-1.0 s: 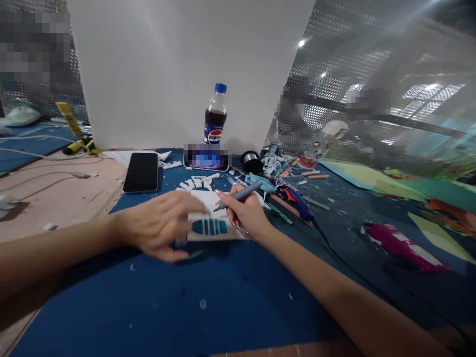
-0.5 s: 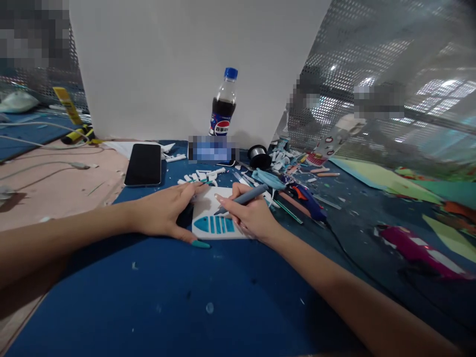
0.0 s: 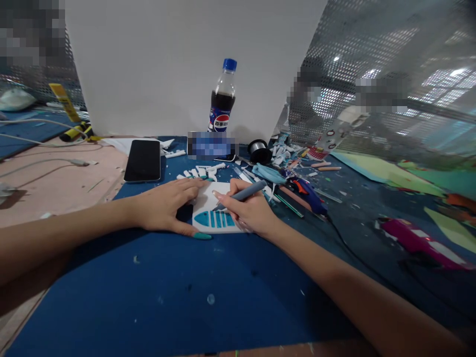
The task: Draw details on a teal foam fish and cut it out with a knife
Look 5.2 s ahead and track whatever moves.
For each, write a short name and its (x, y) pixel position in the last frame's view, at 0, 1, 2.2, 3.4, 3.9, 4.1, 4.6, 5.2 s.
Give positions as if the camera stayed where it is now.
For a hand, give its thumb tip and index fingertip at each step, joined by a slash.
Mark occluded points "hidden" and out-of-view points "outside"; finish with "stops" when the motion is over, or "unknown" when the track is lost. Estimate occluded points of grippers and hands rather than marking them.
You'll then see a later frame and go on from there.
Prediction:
right hand: (213, 196)/(236, 203) (211, 198)/(234, 203) (212, 200)/(237, 202) (212, 203)/(236, 207) (213, 202)/(238, 205) (211, 205)/(236, 209) (211, 206)/(235, 210) (211, 209)/(238, 212)

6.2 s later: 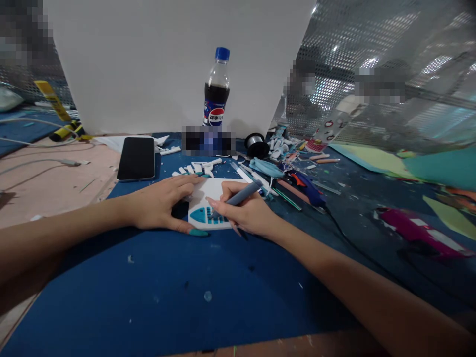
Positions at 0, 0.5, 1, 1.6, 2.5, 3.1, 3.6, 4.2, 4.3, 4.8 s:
grey marker pen: (237, 199) (237, 199) (237, 201) (239, 191) (235, 192) (243, 187) (242, 185) (239, 189) (236, 192) (234, 192)
left hand: (194, 232)/(189, 204) (195, 233)/(191, 204) (193, 230)/(191, 204) (195, 232)/(192, 203) (194, 231)/(194, 201) (195, 232)/(192, 203) (196, 231)/(191, 204) (195, 232)/(192, 203) (195, 231)/(194, 201) (196, 231)/(197, 199)
right hand: (207, 207)/(233, 209) (210, 205)/(235, 209) (208, 209)/(232, 211) (210, 193)/(233, 199) (209, 194)/(231, 198) (216, 185)/(238, 191) (215, 185)/(236, 191) (209, 189)/(232, 196) (207, 192)/(231, 198) (205, 195)/(229, 200)

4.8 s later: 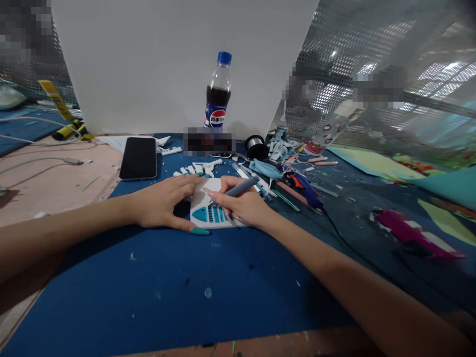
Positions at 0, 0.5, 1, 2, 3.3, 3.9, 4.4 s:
grey marker pen: (234, 192) (235, 192) (236, 191) (245, 188) (240, 192) stops
right hand: (206, 194)/(229, 200) (208, 194)/(230, 199) (210, 193)/(232, 199) (215, 187)/(240, 195) (212, 194)/(237, 198) (213, 192)/(238, 197) (210, 196)/(236, 200)

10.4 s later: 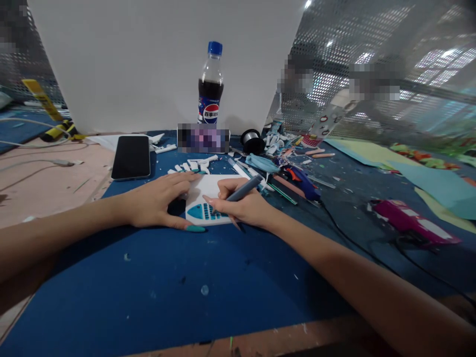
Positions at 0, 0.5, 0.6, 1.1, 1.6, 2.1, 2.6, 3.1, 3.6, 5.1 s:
grey marker pen: (237, 195) (238, 195) (238, 195) (243, 187) (241, 188) (243, 189) (242, 189) (243, 190) stops
right hand: (206, 205)/(235, 203) (211, 202)/(237, 200) (212, 202)/(237, 201) (211, 191)/(239, 193) (210, 192)/(238, 195) (211, 192)/(239, 195) (212, 194)/(239, 196) (211, 195)/(239, 198) (213, 196)/(239, 199) (211, 200)/(240, 201)

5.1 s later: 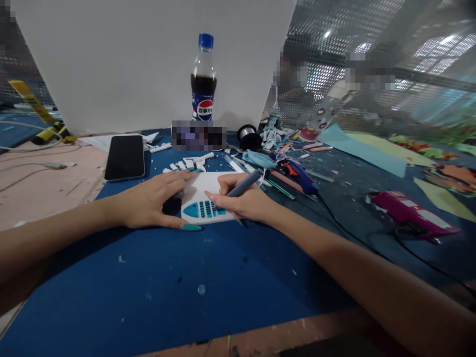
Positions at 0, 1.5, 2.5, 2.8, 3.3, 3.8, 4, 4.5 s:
grey marker pen: (238, 190) (240, 191) (244, 185) (243, 185) (242, 185) (242, 183) (245, 183) (242, 186)
right hand: (206, 198)/(236, 198) (208, 201)/(236, 200) (215, 191)/(242, 190) (211, 191)/(239, 191) (215, 190)/(242, 190) (220, 190)/(242, 189) (217, 191)/(244, 189) (212, 193)/(241, 193)

